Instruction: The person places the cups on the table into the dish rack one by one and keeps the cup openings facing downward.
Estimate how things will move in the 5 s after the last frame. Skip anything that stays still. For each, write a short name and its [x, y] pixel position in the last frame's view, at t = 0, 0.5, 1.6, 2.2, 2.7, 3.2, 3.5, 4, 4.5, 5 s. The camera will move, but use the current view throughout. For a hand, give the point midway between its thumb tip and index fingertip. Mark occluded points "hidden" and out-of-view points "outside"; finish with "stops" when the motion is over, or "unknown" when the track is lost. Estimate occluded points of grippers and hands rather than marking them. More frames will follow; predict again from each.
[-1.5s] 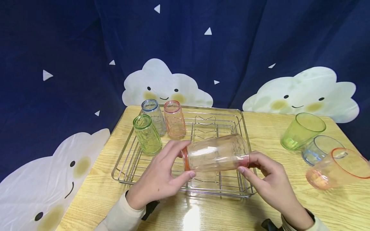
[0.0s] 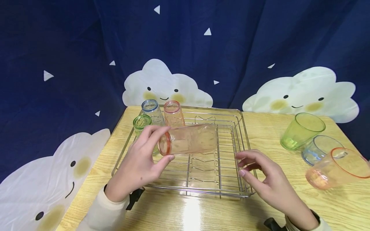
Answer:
orange translucent cup: [188, 140] [178, 136] [171, 135] stops
left hand: [174, 142] [170, 136] [168, 128] [169, 130] [171, 127] stops
right hand: [239, 164] [241, 163] [241, 164] [240, 165] [242, 166] [240, 165] [240, 166] [243, 167] [245, 167] [249, 166]

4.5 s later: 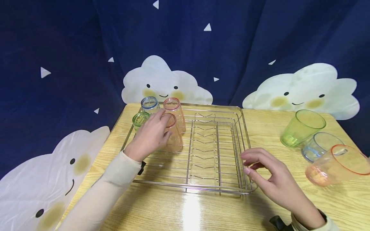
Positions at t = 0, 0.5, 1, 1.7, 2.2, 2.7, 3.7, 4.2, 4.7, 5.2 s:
orange translucent cup: [336, 167] [336, 167] [336, 167] [336, 167] [336, 167] [336, 167] [348, 178] [346, 176] [335, 172] [331, 165]
left hand: [173, 124] [173, 125] [177, 134] [178, 144] [178, 147] [178, 149] [185, 152] stops
right hand: [245, 165] [249, 164] [268, 158] [298, 157] [320, 155] [332, 153] [336, 160] [335, 165] [332, 162] [336, 158]

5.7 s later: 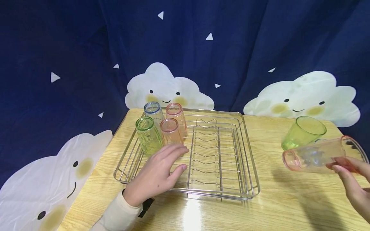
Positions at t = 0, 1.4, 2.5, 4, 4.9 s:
orange translucent cup: [321, 157] [262, 155] [230, 164] [215, 159] [186, 152]
left hand: [189, 157] [197, 159] [208, 166] [197, 160] [172, 152]
right hand: [336, 159] [276, 163] [253, 172] [239, 174] [246, 173]

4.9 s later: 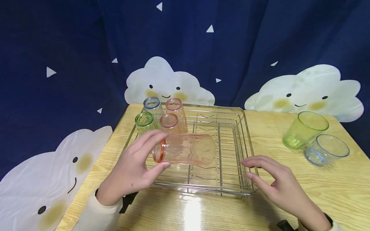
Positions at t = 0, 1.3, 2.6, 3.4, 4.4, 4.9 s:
orange translucent cup: [185, 149] [149, 153] [146, 158] [146, 158] [145, 160] [138, 150]
left hand: [171, 149] [146, 145] [146, 147] [145, 146] [145, 143] [160, 145]
right hand: [246, 170] [258, 167] [259, 168] [259, 169] [262, 169] [267, 163]

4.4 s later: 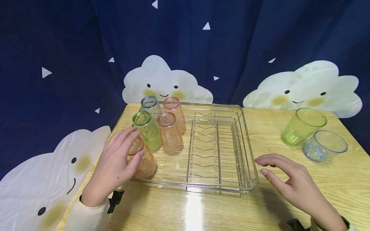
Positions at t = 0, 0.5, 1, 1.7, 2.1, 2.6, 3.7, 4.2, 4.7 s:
orange translucent cup: [143, 159] [133, 152] stops
green translucent cup: [303, 126] [303, 126] [303, 126] [303, 126] [303, 126] [303, 126] [300, 126] [299, 127] [295, 129]
left hand: [142, 142] [157, 144] [162, 148] [165, 151] [166, 153] stops
right hand: [260, 167] [266, 161] [282, 147] [297, 134] [306, 129] [306, 127] [305, 124] [304, 126] [304, 127]

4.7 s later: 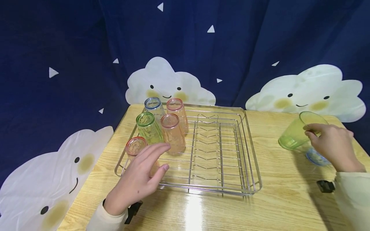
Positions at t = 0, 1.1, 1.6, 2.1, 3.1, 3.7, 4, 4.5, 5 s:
green translucent cup: [300, 132] [308, 125] [297, 125] [264, 135] [242, 148] [231, 153] [225, 159] [218, 157] [215, 156]
left hand: [171, 156] [174, 157] [175, 158] [178, 158] [183, 159] [197, 165] [200, 167] [194, 162] [193, 160]
right hand: [308, 130] [319, 129] [314, 134] [287, 149] [267, 164] [260, 169] [253, 171] [243, 170] [237, 171]

